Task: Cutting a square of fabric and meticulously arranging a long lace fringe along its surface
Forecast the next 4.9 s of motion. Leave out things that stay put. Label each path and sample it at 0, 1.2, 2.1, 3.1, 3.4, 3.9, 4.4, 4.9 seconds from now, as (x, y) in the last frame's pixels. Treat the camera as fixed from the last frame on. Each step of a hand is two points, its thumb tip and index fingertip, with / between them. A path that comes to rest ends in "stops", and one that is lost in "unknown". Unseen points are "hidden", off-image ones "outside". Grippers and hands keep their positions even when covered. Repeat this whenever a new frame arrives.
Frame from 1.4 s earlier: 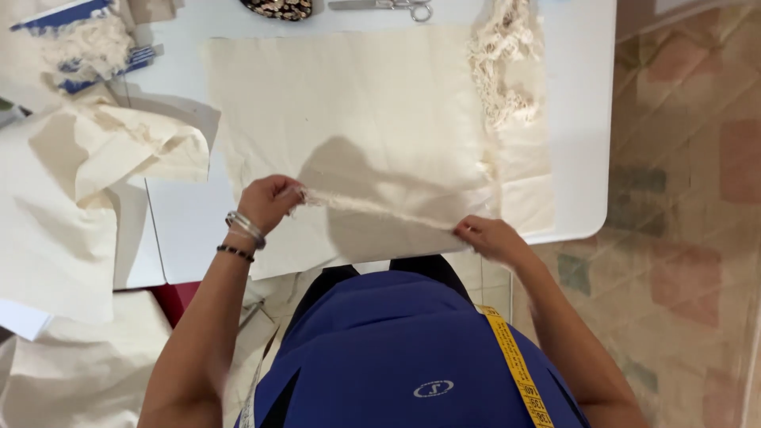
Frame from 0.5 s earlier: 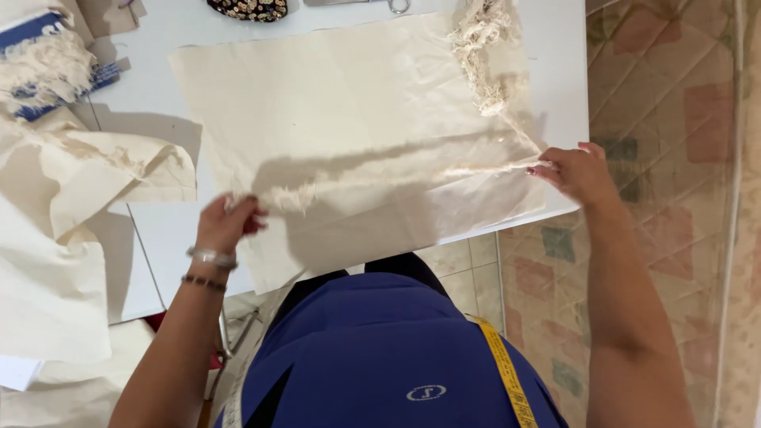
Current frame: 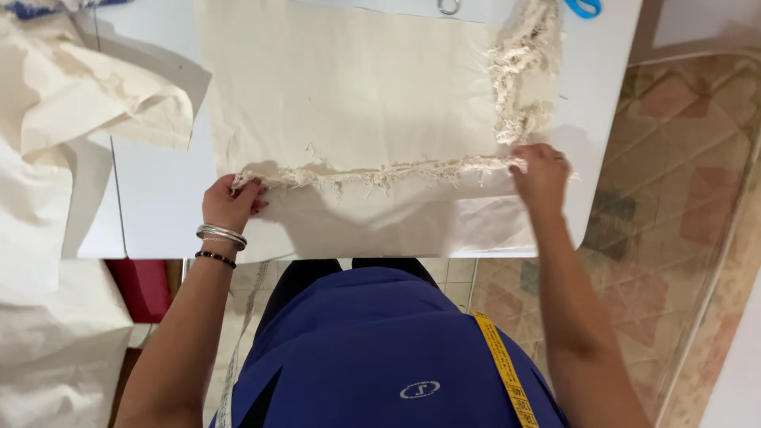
long loose cream lace fringe: (509, 133) (515, 141) (545, 157) (554, 157) (561, 165) stops
left hand: (257, 180)/(252, 182) (311, 180)/(314, 187) (375, 232)/(366, 230) (360, 194)/(371, 192) (390, 214)/(389, 209) (392, 215)/(394, 219) (398, 210)/(394, 221) (385, 206)/(386, 216)
right hand: (504, 170)/(509, 154) (350, 188)/(358, 202) (404, 210)/(389, 186) (450, 190)/(453, 175) (397, 226)/(409, 188) (406, 224)/(420, 199) (404, 231)/(419, 214) (454, 204)/(454, 183)

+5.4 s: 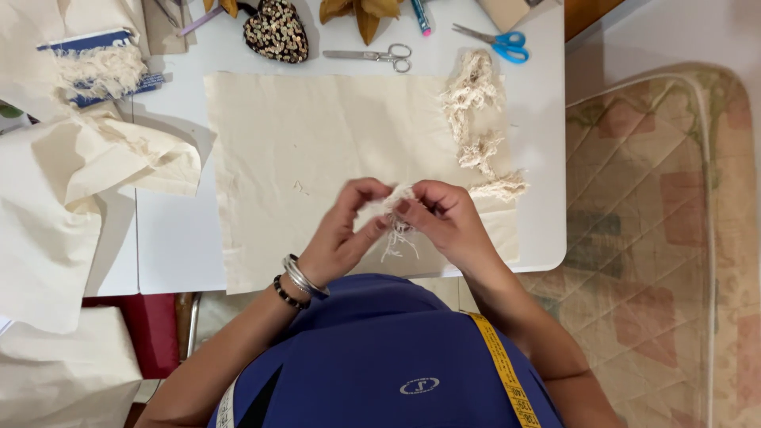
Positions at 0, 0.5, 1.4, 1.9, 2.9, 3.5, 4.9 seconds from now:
long loose cream lace fringe: (476, 155) (464, 157) (470, 153) (404, 222) (498, 163) (489, 156) (483, 152)
left hand: (389, 220)/(384, 195) (407, 232)/(405, 206) (381, 209)/(386, 206) (406, 198)/(401, 202) (357, 201)/(350, 201) (349, 227)/(337, 222) (343, 212)/(346, 216)
right hand: (397, 205)/(396, 205) (464, 181)/(466, 167) (463, 191)/(474, 174) (421, 146)/(427, 119) (390, 230)/(389, 218) (393, 235)/(396, 225) (395, 238)/(396, 227)

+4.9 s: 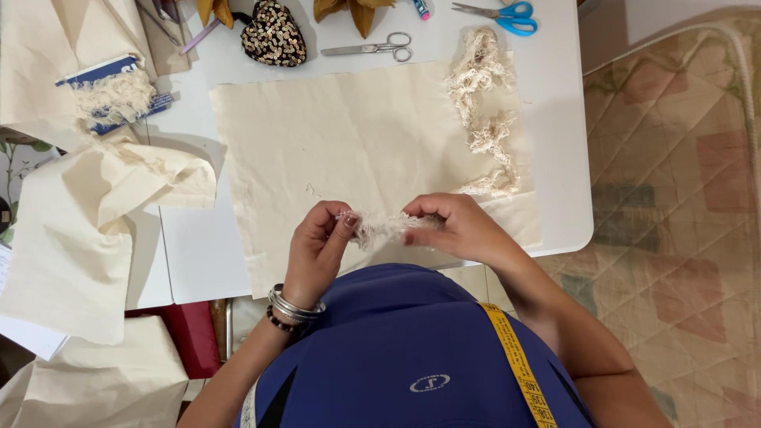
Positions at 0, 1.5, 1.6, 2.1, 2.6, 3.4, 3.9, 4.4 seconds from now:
left hand: (351, 216)/(354, 219) (400, 248)/(397, 216) (396, 240)/(395, 221) (368, 226)/(376, 240) (399, 245)/(395, 234) (357, 243)/(357, 244) (325, 213)/(318, 214) (288, 229)/(276, 224)
right hand: (406, 236)/(407, 225) (396, 236)/(393, 231) (406, 222)/(399, 229) (412, 240)/(411, 232) (404, 227)/(402, 234) (416, 247)/(415, 242) (374, 205)/(375, 199) (372, 201)/(374, 196)

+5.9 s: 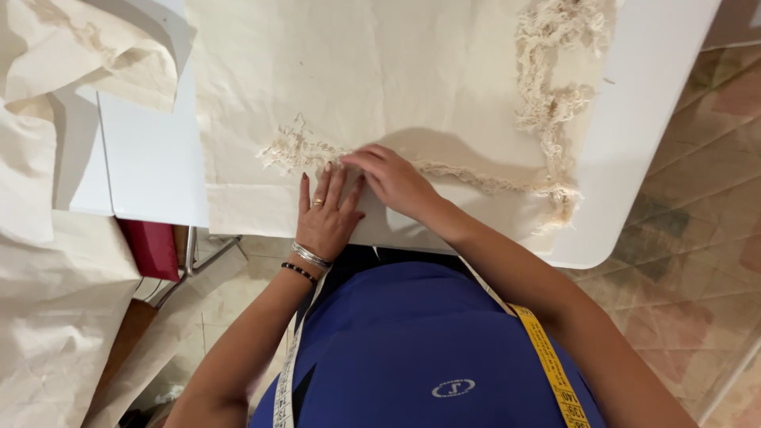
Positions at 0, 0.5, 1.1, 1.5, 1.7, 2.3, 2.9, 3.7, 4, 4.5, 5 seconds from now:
long loose cream lace fringe: (549, 115) (542, 110) (536, 116) (529, 116) (527, 121) (544, 135) (549, 135) (526, 154) (523, 151) (516, 151) (513, 147)
left hand: (361, 212)/(365, 178) (304, 160)/(302, 145) (298, 175)/(287, 162) (280, 159)/(282, 148) (282, 155)/(280, 124) (305, 168)/(305, 162) (300, 168)/(306, 166) (335, 231)/(338, 215) (347, 238)/(338, 207) (355, 238)/(345, 209) (356, 239)/(349, 210)
right hand: (368, 172)/(346, 163) (349, 169)/(329, 165) (331, 171)/(326, 157) (321, 162)/(333, 176) (328, 178)/(330, 179) (373, 185)/(369, 185) (415, 184)/(407, 177) (357, 208)/(350, 198) (347, 197)/(342, 190) (346, 199)/(339, 187) (339, 201)/(331, 185)

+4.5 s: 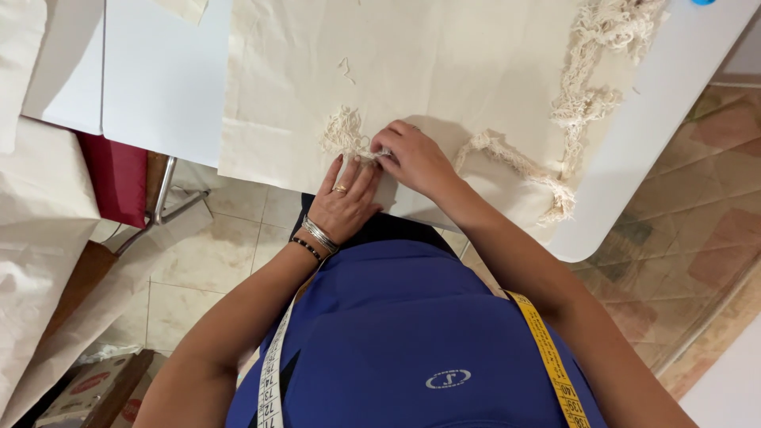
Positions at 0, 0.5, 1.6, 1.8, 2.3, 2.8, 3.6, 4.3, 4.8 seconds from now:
long loose cream lace fringe: (572, 137) (575, 131) (574, 136) (574, 134) (572, 142) (564, 149) (546, 153) (527, 175) (528, 176)
left hand: (385, 202)/(381, 170) (383, 204)/(382, 171) (378, 205)/(383, 170) (380, 190)/(380, 168) (379, 163)/(377, 156) (336, 178)/(330, 179) (259, 107)/(245, 106) unknown
right hand: (380, 160)/(376, 146) (376, 160)/(372, 141) (418, 113)/(417, 103) (413, 168)/(416, 154) (447, 190)/(446, 180) (527, 212)/(524, 200) (540, 198)/(542, 185) (699, 223)/(718, 194) (629, 215)/(625, 186)

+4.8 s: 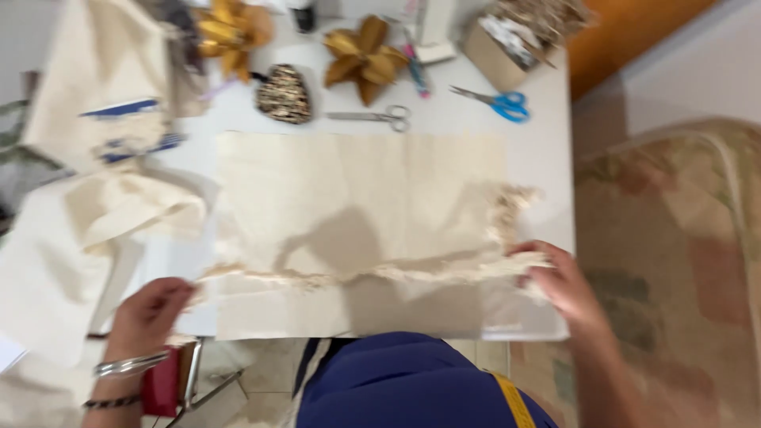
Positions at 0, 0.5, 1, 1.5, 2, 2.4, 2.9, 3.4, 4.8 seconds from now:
long loose cream lace fringe: (458, 269) (487, 206) (490, 203) (507, 162) stops
blue card wound with cream fringe: (128, 131) (128, 131) (128, 131) (128, 131) (85, 116) (42, 99) outside (64, 124) (191, 150)
left hand: (187, 297)/(189, 291) (260, 314)/(267, 317) (273, 286)/(279, 283) (152, 170)/(136, 153) (90, 123)/(88, 119) outside outside outside (269, 226)/(281, 210)
right hand: (531, 273)/(513, 252) (529, 182)/(537, 164) (301, 306)/(303, 282) (375, 81)/(377, 65) (122, 134)/(108, 97) (87, 115)/(65, 95) (31, 103)/(56, 119) (236, 202)/(235, 200) (421, 291)/(425, 287)

